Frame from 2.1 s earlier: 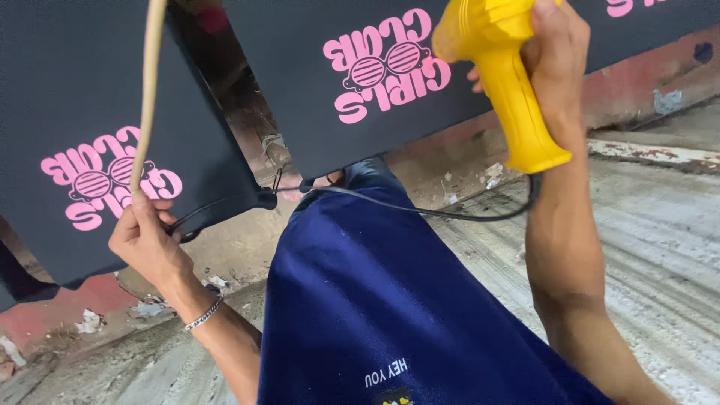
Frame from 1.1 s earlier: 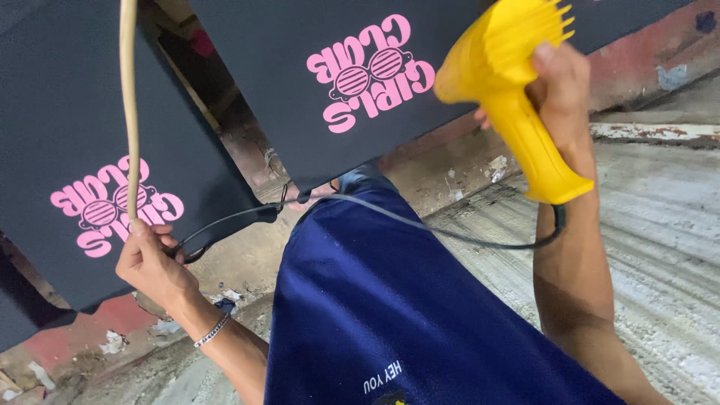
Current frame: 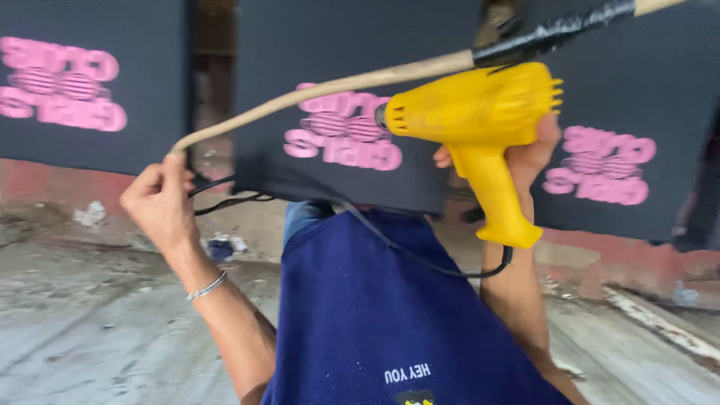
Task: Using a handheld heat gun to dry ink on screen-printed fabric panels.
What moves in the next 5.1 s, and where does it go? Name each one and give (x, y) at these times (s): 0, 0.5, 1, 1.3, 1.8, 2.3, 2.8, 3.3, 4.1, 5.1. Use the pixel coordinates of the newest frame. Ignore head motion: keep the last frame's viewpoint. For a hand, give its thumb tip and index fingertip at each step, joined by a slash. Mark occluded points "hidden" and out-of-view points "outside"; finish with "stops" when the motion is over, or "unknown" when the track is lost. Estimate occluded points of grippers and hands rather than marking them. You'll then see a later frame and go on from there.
yellow heat gun: (478, 129) (299, 94) (314, 90) (301, 75) (291, 82) (323, 104) (331, 99) (345, 110) (359, 105) (407, 107)
beige extension cable: (354, 82) (32, 15) (69, 30) (68, 29) (112, 43) (102, 39) (105, 35) (104, 24) (88, 5) (138, 84)
left hand: (173, 157)/(188, 183) outside outside outside outside outside outside/(2, 141) outside/(8, 136) (2, 72)/(13, 122) (72, 159)/(107, 199)
right hand: (554, 124)/(495, 95) (304, 64)/(308, 60) (309, 63)/(320, 59) (302, 51)/(309, 42) (296, 56)/(301, 45) (325, 75)/(335, 64) (346, 75)/(345, 58) (352, 81)/(356, 72) (374, 81)/(375, 68) (423, 84)/(402, 75)

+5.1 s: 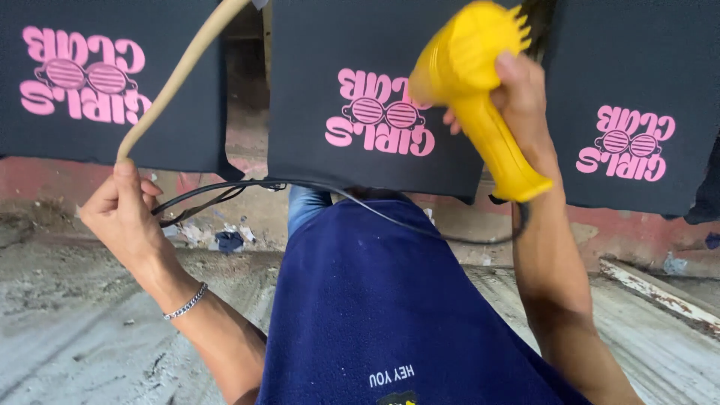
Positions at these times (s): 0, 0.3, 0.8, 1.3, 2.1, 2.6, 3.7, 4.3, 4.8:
yellow heat gun: (470, 88) (479, 99) (509, 91) (471, 134) (415, 108) (405, 124) (365, 133) (382, 151) (376, 142)
beige extension cable: (180, 74) (197, 101) (202, 114) (219, 115) (231, 123) (238, 117) (281, 88) (266, 106) (259, 123)
left hand: (123, 157)/(157, 195) (140, 185)/(176, 213) (143, 209)/(176, 228) (156, 209)/(190, 227) (165, 208)/(189, 246) (166, 213)/(195, 235) (171, 221)/(194, 249) (177, 219)/(202, 245) (185, 216)/(210, 241)
right hand: (497, 63)/(461, 54) (512, 66)/(464, 56) (535, 65)/(491, 47) (490, 107)/(453, 99) (426, 89)/(396, 83) (400, 96)/(376, 96) (365, 105)/(353, 103) (369, 128)/(350, 125) (375, 120)/(356, 118)

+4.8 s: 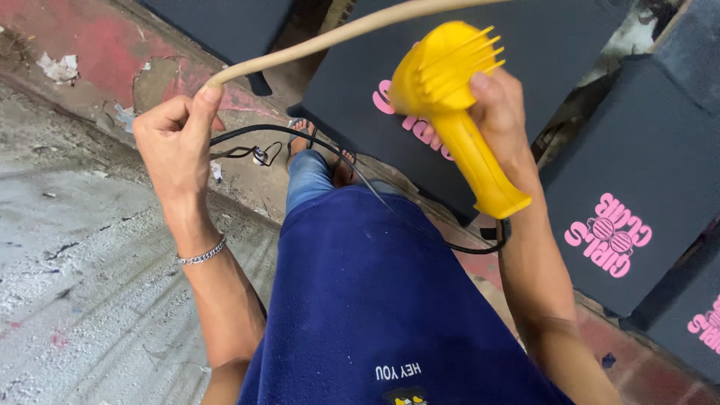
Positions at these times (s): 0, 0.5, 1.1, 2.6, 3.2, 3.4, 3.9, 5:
yellow heat gun: (450, 107) (484, 131) (503, 157) (538, 171) (556, 176) (548, 139) outside outside
beige extension cable: (338, 36) (320, 35) (301, 33) (308, 18) (358, 36) (461, 131) (95, 145) outside
left hand: (214, 85)/(222, 128) (227, 73)/(232, 120) (230, 64)/(235, 113) (252, 48)/(255, 96) (249, 76)/(249, 108) (277, 141)/(255, 153) (54, 133)/(13, 100) outside
right hand: (473, 78)/(435, 79) (506, 101)/(464, 96) (531, 129)/(484, 113) (571, 158)/(531, 144) (628, 177)/(555, 146) (611, 157)/(551, 114) outside outside

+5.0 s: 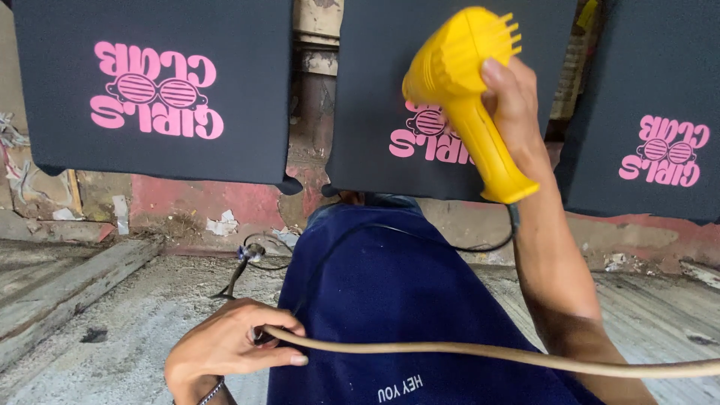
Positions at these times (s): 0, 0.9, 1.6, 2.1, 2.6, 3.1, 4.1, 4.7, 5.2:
yellow heat gun: (464, 92) (468, 97) (495, 95) (521, 116) (464, 95) (545, 113) (563, 129) (585, 119) (545, 137)
beige extension cable: (495, 352) (492, 321) (501, 311) (505, 301) (505, 294) (505, 294) (520, 283) (523, 287) (529, 281)
left hand: (305, 358)/(303, 343) (285, 324)/(286, 331) (299, 314)/(292, 323) (293, 305)/(291, 315) (296, 305)/(282, 319) (295, 299)/(281, 314) (300, 292)/(295, 307) (300, 291)/(295, 305) (314, 288)/(309, 303)
right hand: (484, 65)/(457, 66) (495, 70)/(466, 69) (523, 69)/(488, 68) (552, 81)/(509, 72) (491, 74)/(465, 74) (578, 86)/(541, 74) (604, 95)/(559, 94) (632, 85)/(587, 75) (589, 113)/(543, 103)

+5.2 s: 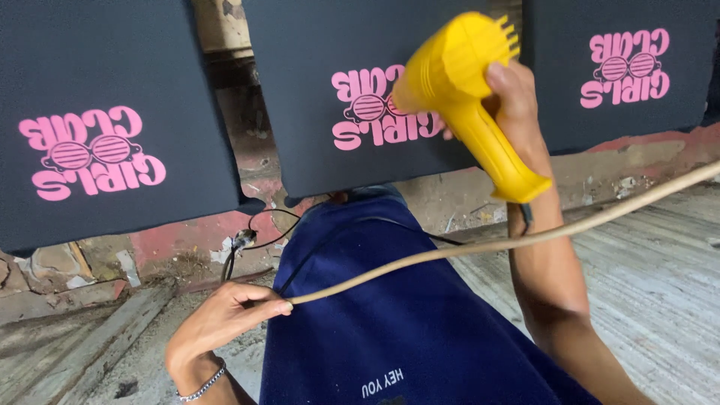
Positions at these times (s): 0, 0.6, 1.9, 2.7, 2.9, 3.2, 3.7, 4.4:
yellow heat gun: (464, 99) (431, 120) (449, 103) (400, 145) (375, 137) (373, 142) (367, 155) (371, 172)
beige extension cable: (501, 244) (503, 234) (495, 243) (490, 243) (486, 243) (486, 248) (527, 222) (557, 198)
left hand: (289, 305)/(291, 319) (289, 304)/(281, 325) (300, 310)/(288, 330) (297, 308)/(298, 317) (296, 308)/(299, 319) (295, 309)/(299, 319) (288, 300)/(275, 317) (273, 301)/(261, 311)
right hand: (491, 65)/(456, 63) (442, 94)/(417, 95) (465, 81)/(442, 74) (400, 123)/(380, 115) (383, 119)/(360, 113) (383, 117)/(359, 113) (361, 138)/(348, 113) (369, 151)/(347, 124)

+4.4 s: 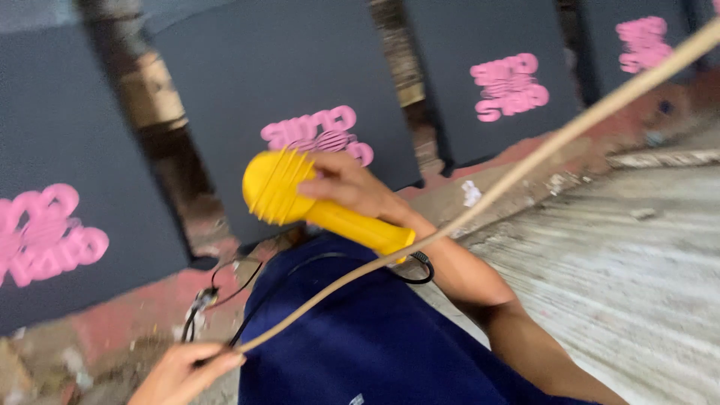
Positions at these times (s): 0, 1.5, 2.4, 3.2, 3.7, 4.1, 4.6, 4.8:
yellow heat gun: (309, 205) (364, 166) (385, 154) (395, 166) (415, 153) (413, 156) (413, 140) (427, 162)
beige extension cable: (484, 202) (430, 250) (484, 186) (484, 181) (460, 208) (486, 184) (478, 180) (478, 175)
left hand: (239, 359)/(227, 374) (257, 359)/(240, 384) (233, 354)/(240, 364) (242, 339)/(236, 360) (248, 338)/(241, 361) (252, 335)/(235, 358) (247, 332)/(247, 351) (245, 331)/(245, 352)
right hand: (303, 186)/(282, 167) (360, 148)/(351, 147) (387, 137)/(376, 139) (404, 140)/(385, 141) (426, 127)/(409, 132) (422, 129)/(410, 126) (430, 117)/(407, 120) (436, 139)/(430, 155)

